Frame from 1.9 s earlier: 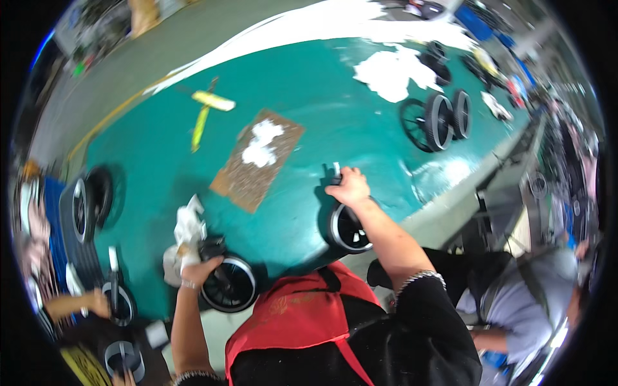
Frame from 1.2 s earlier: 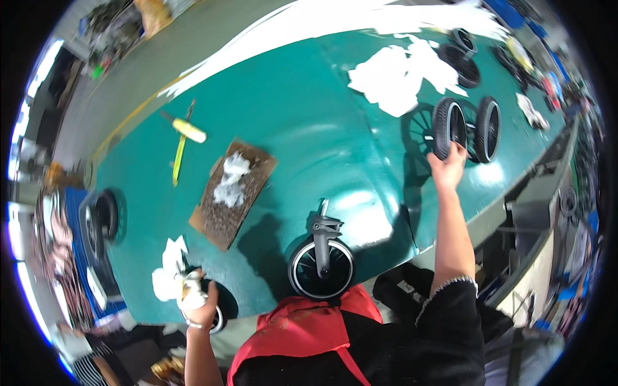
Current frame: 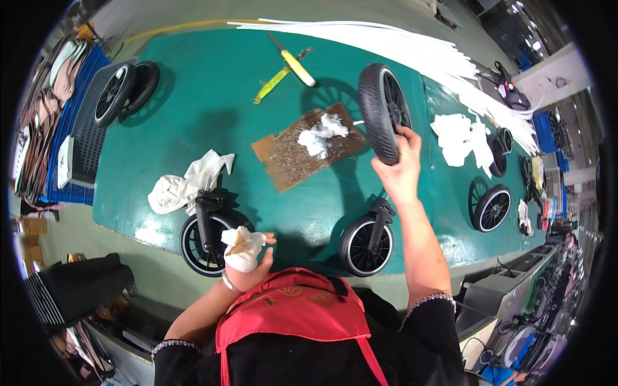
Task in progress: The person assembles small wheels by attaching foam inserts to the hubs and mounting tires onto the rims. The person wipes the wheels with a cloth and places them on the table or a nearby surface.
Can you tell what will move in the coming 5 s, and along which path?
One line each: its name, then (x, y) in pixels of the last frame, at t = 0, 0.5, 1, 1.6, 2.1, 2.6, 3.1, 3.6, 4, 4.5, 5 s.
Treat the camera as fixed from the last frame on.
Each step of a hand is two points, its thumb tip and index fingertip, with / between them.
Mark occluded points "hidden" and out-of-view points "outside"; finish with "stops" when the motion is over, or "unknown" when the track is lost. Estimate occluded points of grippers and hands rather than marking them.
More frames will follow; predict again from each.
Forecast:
large black spoked wheel: (384, 113) (393, 126) (415, 160) (383, 139) (310, 141) (134, 190) (114, 216) (116, 218) (126, 211) (121, 217) (150, 187)
large black spoked wheel: (492, 207) (492, 207) (492, 207) (485, 207) (456, 191) (291, 223) (370, 129) (378, 121) (373, 130) (381, 122) (235, 130)
small stained white rag: (242, 246) (261, 239) (326, 168) (302, 170) (208, 201) (112, 235) (94, 255) (97, 262) (107, 255) (102, 258) (108, 256)
left hand: (268, 251)/(270, 240) (290, 244)/(290, 235) (349, 165)/(349, 159) (341, 180)/(326, 157) (278, 203)/(262, 176) (157, 237)/(133, 209) (106, 238)/(106, 236) (105, 243)/(108, 245) (106, 231)/(111, 232) (104, 236)/(108, 237) (131, 202)/(135, 208)
right hand: (378, 157)/(387, 138) (385, 170)/(394, 150) (424, 210)/(420, 182) (465, 204)/(472, 205) (414, 239)/(424, 226) (283, 281)/(302, 267) (350, 160)/(361, 154) (360, 154)/(368, 146) (354, 162)/(364, 156) (358, 156)/(370, 149) (261, 127)/(258, 128)

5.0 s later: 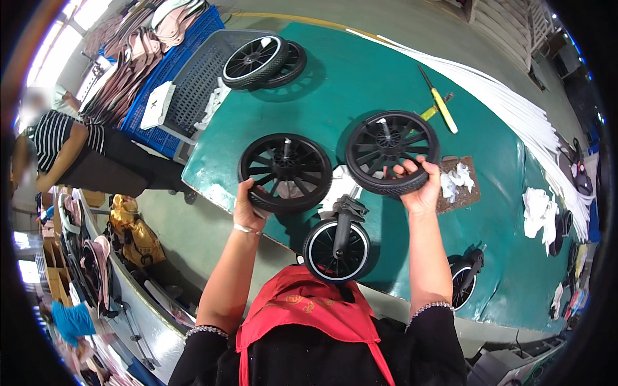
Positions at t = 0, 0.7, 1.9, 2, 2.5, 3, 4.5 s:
large black spoked wheel: (392, 152) (364, 142) stops
small stained white rag: (197, 224) (196, 221) (161, 196) (159, 196) (147, 161) (151, 170) (187, 194)
white foam sleeve: hidden hidden hidden hidden (173, 115) (154, 173) (205, 208)
white foam sleeve: hidden hidden hidden hidden (167, 120) (151, 177) (189, 215)
left hand: (251, 179)/(252, 185) (208, 218)/(216, 215) (169, 192)/(175, 196) (167, 193)/(172, 196) (154, 159)/(160, 156) (156, 172)/(163, 169) (200, 222)/(212, 210)
right hand: (426, 161)/(421, 161) (386, 145)/(393, 138) (222, 133)/(222, 124) (222, 131)/(226, 124) (170, 121)/(171, 114) (219, 124)/(220, 120) (202, 228)/(206, 212)

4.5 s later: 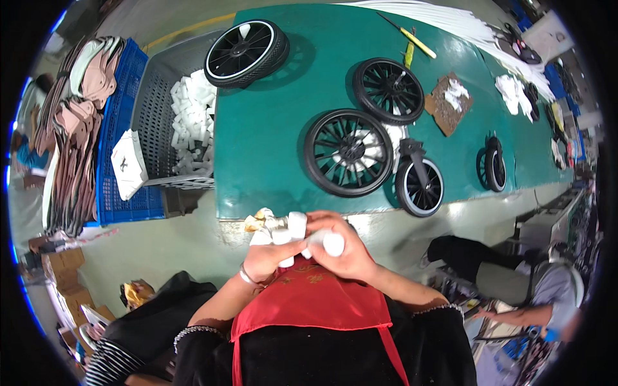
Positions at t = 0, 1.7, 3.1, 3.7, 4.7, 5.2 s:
small caster wheel with fork: (417, 180) (417, 180) (417, 180) (417, 180) (424, 198) (427, 197)
small stained white rag: (264, 226) (314, 172) (329, 178) (375, 192) (400, 176) (406, 184)
white foam sleeve: (312, 247) (357, 136) stops
white foam sleeve: (333, 243) (404, 152) (399, 86) (402, 76) stops
white foam sleeve: (296, 226) (345, 165) (357, 180) (415, 208) (443, 165) (433, 158)
white foam sleeve: (283, 246) (340, 197) (349, 204) (385, 218) (415, 186) (420, 192)
left hand: (305, 244)/(305, 223) (343, 172)/(351, 154) (358, 185)/(361, 173) (400, 219)/(402, 208) (420, 189)/(413, 165) (422, 191)/(419, 169)
right hand: (312, 247)/(311, 227) (383, 167)/(378, 144) (395, 88)/(399, 79) (413, 222)/(414, 199) (444, 171)/(440, 162) (435, 156)/(426, 156)

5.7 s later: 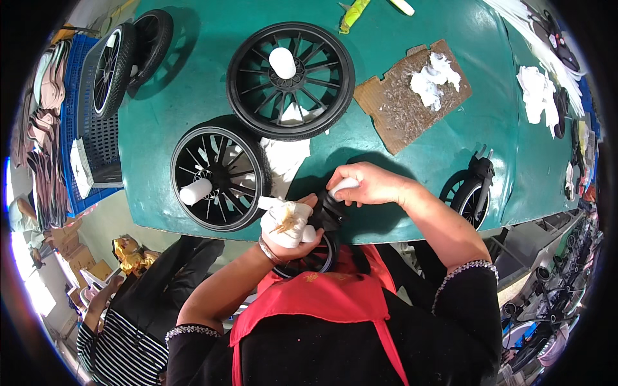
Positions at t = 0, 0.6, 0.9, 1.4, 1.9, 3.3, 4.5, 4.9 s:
small caster wheel with fork: (314, 241) (277, 236) (277, 236) (277, 236) (277, 236) (277, 236) (194, 209) (187, 207)
small caster wheel with fork: (473, 197) (473, 197) (473, 197) (461, 203) (463, 206) (461, 213) (342, 217) (342, 217)
long white wiping cloth: (284, 159) (284, 159) (284, 159) (284, 159) (284, 159) (284, 159) (284, 159) (257, 148)
small stained white rag: (286, 222) (254, 208) (380, 235) (456, 171) (457, 178) (459, 183) (193, 220) (190, 219)
white foam sleeve: (344, 188) (316, 180) (316, 180) (316, 180) (316, 180) (316, 180) (255, 204) (248, 202)
white foam sleeve: (308, 234) (287, 235) (432, 245) (499, 150) (493, 145) (493, 164) hidden (410, 217)
left hand: (318, 232)/(313, 206) (297, 216)/(289, 186) (410, 263)/(415, 230) (475, 188)/(469, 153) (472, 195)/(473, 160) (478, 202)/(474, 168) (225, 227)/(190, 191) (220, 225)/(189, 191)
right hand: (336, 195)/(333, 191) (290, 271)/(298, 228) (419, 251)/(428, 228) (494, 137)/(490, 146) (479, 137)/(480, 141) (490, 167)/(481, 159) (400, 176)/(411, 161) (278, 159)/(277, 149)

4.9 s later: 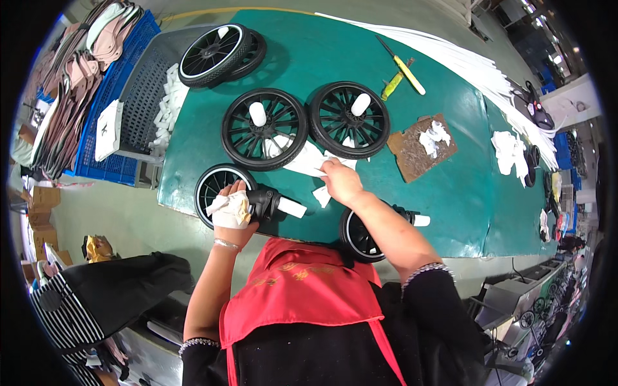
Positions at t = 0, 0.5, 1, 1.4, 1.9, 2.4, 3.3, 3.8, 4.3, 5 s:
large black spoked wheel: (265, 128) (265, 128) (265, 128) (265, 128) (265, 128) (263, 140) (272, 117) (265, 103) (238, 102) (236, 79)
large black spoked wheel: (349, 120) (349, 120) (349, 119) (343, 111) (332, 95) (335, 92) (339, 127) (286, 137) (271, 130) (274, 127)
long white wiping cloth: (311, 164) (333, 176) (331, 169) (345, 163) (338, 149) (338, 150) (351, 179) (313, 191) (300, 174) (292, 169)
small stained white rag: (231, 209) (305, 135) (309, 141) (313, 127) (307, 117) (203, 153) (219, 148) (214, 157) (196, 150) (188, 125)
white foam sleeve: (258, 114) (258, 114) (258, 114) (258, 114) (258, 114) (257, 129) (284, 102) (287, 102) (259, 95) (274, 81)
white foam sleeve: (360, 104) (360, 104) (360, 104) (360, 104) (342, 76) (343, 76) (313, 118) hidden hidden hidden
left hand: (256, 224)/(243, 182) (316, 146)/(328, 126) (320, 149)/(328, 136) (328, 154)/(329, 132) (320, 135)/(324, 123) (232, 154)/(210, 144) (246, 131)/(242, 139) (239, 145)/(243, 143) (222, 134)/(224, 131) (222, 114)/(214, 102)
right hand: (323, 178)/(324, 170) (343, 191)/(345, 185) (340, 154)/(343, 144) (362, 134)/(365, 127) (355, 130)/(362, 123) (331, 132)/(333, 122) (399, 146)/(384, 138) (358, 158)/(344, 152) (324, 139)/(313, 138) (308, 135)/(296, 137)

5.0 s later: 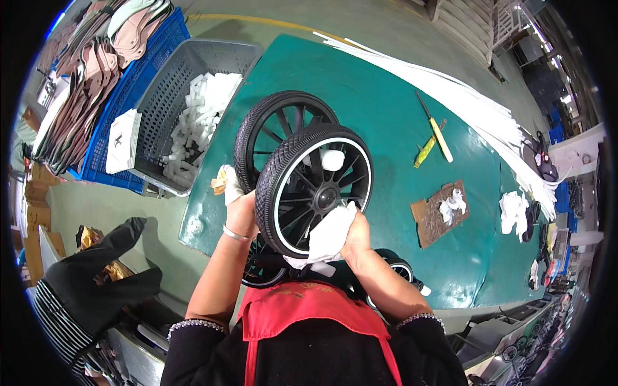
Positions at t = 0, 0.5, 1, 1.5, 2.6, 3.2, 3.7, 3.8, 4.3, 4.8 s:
small caster wheel with fork: (265, 261) (265, 261) (265, 261) (242, 253) (226, 196) (226, 196) (226, 196) (226, 196) (226, 196) hidden
small caster wheel with fork: (394, 272) (394, 272) (394, 272) (351, 279) (283, 215) (283, 215) (283, 215) (283, 215) (283, 215) hidden
large black spoked wheel: (285, 138) (281, 154) (286, 127) (286, 127) (286, 127) (286, 127) (286, 127) (286, 127) (286, 127) hidden
large black spoked wheel: (316, 193) (280, 143) (287, 117) (287, 117) (287, 117) (287, 117) (287, 117) (287, 117) (287, 117) hidden
long white wiping cloth: (328, 236) (308, 202) (356, 208) (356, 208) (383, 279) (458, 257) (456, 247) (457, 247) (460, 265) (407, 284)
small stained white rag: (227, 182) (212, 168) (226, 169) (192, 258) (161, 217) (333, 279) (345, 287) (356, 284) (400, 234) (382, 231)
white foam sleeve: (332, 160) (273, 116) (281, 94) (281, 94) (281, 94) (281, 94) (281, 94) (281, 94) (281, 94) hidden
white foam sleeve: (323, 268) (323, 268) (323, 268) (303, 257) (266, 158) (266, 158) (266, 158) (266, 158) (266, 158) hidden
white foam sleeve: (425, 290) (417, 291) (408, 292) (397, 293) (276, 274) (276, 274) (276, 274) (276, 274) (276, 274) hidden
left hand: (268, 178)/(257, 159) (221, 133)/(243, 139) (245, 144)/(246, 154) (215, 251)/(215, 250) (177, 209)/(170, 200) (344, 284)/(346, 280) (357, 291)/(358, 287) (365, 289)/(368, 283) (403, 247)/(411, 234) (387, 250)/(390, 221)
right hand: (346, 202)/(335, 203) (318, 157)/(329, 153) (388, 233)/(401, 205) (358, 286)/(370, 250) (386, 288)/(396, 275) (454, 239)/(462, 233) (446, 223)/(449, 217) (447, 223)/(449, 218) (473, 257)/(475, 252) (397, 253)/(406, 240)

